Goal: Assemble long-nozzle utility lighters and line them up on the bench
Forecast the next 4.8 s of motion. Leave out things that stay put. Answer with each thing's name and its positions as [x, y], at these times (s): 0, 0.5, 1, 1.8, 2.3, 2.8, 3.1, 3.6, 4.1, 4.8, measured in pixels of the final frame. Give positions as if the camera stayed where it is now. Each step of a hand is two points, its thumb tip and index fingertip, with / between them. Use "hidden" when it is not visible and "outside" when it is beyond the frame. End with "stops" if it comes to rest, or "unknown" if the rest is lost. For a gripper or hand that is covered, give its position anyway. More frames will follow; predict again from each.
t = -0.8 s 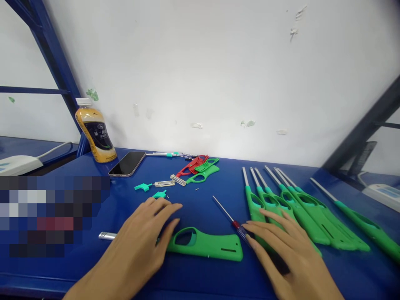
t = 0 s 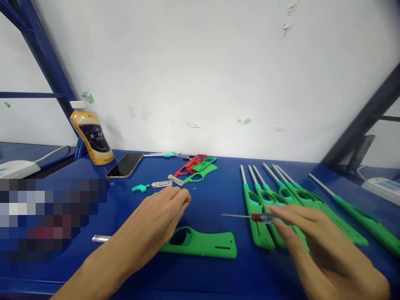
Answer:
green long-nozzle lighter: [186, 242] [186, 242] [186, 242] [186, 242] [180, 238] [181, 236] [182, 235] [183, 235] [198, 241] [197, 241]
small screwdriver: [256, 217] [264, 231] [264, 230] [262, 233] [262, 226] [256, 223] [254, 221] [253, 210] [252, 216] [248, 219]
left hand: [182, 202]/[186, 212] [206, 218]/[212, 224] [207, 223]/[215, 227] [203, 228]/[223, 213] [237, 236]/[247, 221] [237, 239]/[248, 224] [237, 239]/[248, 225] [233, 236]/[242, 237] [214, 248]/[224, 243] [212, 249]/[225, 243]
right hand: [277, 224]/[267, 217] [287, 231]/[281, 228] [287, 233]/[280, 228] [285, 236]/[290, 228] [270, 226]/[261, 218] [262, 222]/[250, 203] [260, 219]/[250, 201] [245, 216]/[237, 192] [238, 215]/[238, 190] [249, 218]/[239, 195]

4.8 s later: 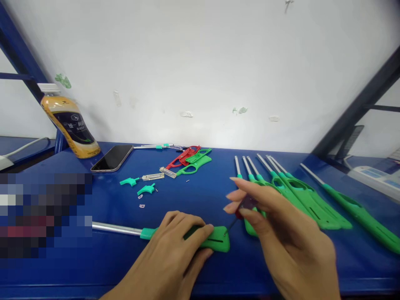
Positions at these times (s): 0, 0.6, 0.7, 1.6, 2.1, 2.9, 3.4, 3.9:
small screwdriver: [241, 212] [240, 216] [239, 216] [236, 218] [236, 220] [238, 211] [237, 214] [236, 221]
right hand: [243, 210]/[232, 187] [244, 215]/[238, 183] [249, 212]/[239, 181] [241, 215]/[234, 194] [243, 210]/[230, 191] [231, 210]/[230, 190] [240, 212]/[231, 183] [236, 219]/[224, 194]

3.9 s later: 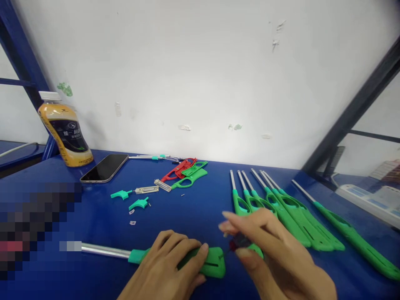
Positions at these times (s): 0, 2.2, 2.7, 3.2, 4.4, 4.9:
green long-nozzle lighter: [186, 259] [234, 210] [232, 183] [233, 193] stops
small screwdriver: [234, 244] hidden hidden hidden [232, 217] [231, 216]
green lighter shell half: [191, 179] [191, 179] [191, 179] [199, 174] [206, 205] [206, 207]
green long-nozzle lighter: [241, 205] [247, 208] [247, 195] stops
green long-nozzle lighter: [344, 228] hidden [329, 214] stops
left hand: [200, 263]/[209, 250] [277, 269]/[262, 222] [239, 205]/[237, 187] [194, 188]/[193, 178] [199, 203]/[194, 197] [188, 178]/[184, 169]

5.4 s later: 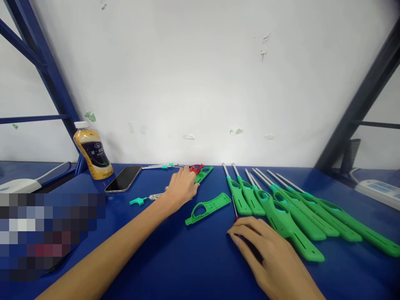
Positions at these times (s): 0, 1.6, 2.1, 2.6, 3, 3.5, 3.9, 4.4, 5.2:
green lighter shell half: [203, 173] [212, 244] [208, 251] [204, 257] [203, 258] [199, 259] [197, 260] [195, 260] [193, 262]
metal nozzle tube with teal collar and wires: [164, 167] [164, 167] [164, 167] [162, 161] [160, 154] [150, 257] [150, 260] [158, 260] [160, 260]
left hand: [199, 184]/[196, 175] [186, 213]/[189, 216] [166, 171]/[165, 164] unknown
right hand: [238, 233]/[228, 235] [235, 237]/[242, 269] unknown

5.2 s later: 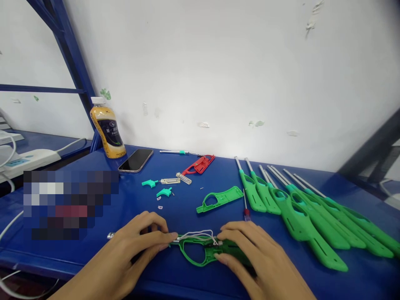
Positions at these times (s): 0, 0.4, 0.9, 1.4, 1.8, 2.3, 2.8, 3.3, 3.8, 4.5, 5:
green lighter shell half: [211, 251] [211, 251] [211, 251] [211, 251] [211, 251] [211, 252] [212, 256] [213, 258] stops
metal nozzle tube with teal collar and wires: [171, 241] [171, 241] [173, 240] [163, 239] [163, 240] [171, 241] [136, 238] [140, 237] [143, 230] [147, 227] [148, 228]
teal plastic trigger: [165, 193] [165, 193] [165, 193] [165, 193] [166, 192] [187, 232] [202, 248] [206, 249] [207, 249] [207, 249] [208, 252]
left hand: [165, 238]/[180, 240] [164, 240]/[180, 238] [166, 242]/[176, 242] [161, 212]/[166, 208] [159, 190]/[163, 188] [175, 227]/[183, 226] [180, 237]/[198, 247] [188, 237]/[200, 250] [175, 239]/[204, 242] [178, 237]/[206, 242] [176, 241]/[203, 243]
right hand: [221, 251]/[217, 241] [221, 250]/[217, 242] [222, 249]/[220, 243] [222, 247]/[220, 247] [224, 246]/[219, 251] [224, 247]/[219, 251] [224, 250]/[219, 253] [226, 252]/[218, 255] [229, 256]/[220, 260] [228, 258]/[221, 260] [227, 245]/[217, 243]

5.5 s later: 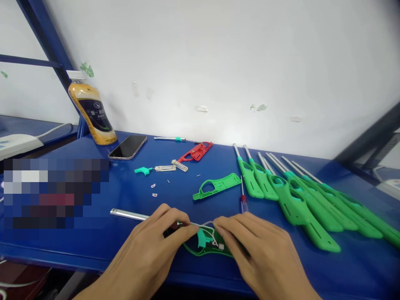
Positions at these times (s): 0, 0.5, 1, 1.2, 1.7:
left hand: [173, 231]/[201, 231] [175, 233]/[206, 230] [177, 232]/[203, 232] [180, 235]/[203, 233] [198, 242]/[202, 242]
right hand: [222, 228]/[213, 229] [229, 224]/[216, 224] [229, 225]/[219, 220] [226, 241]/[226, 246] [222, 249]/[222, 256]

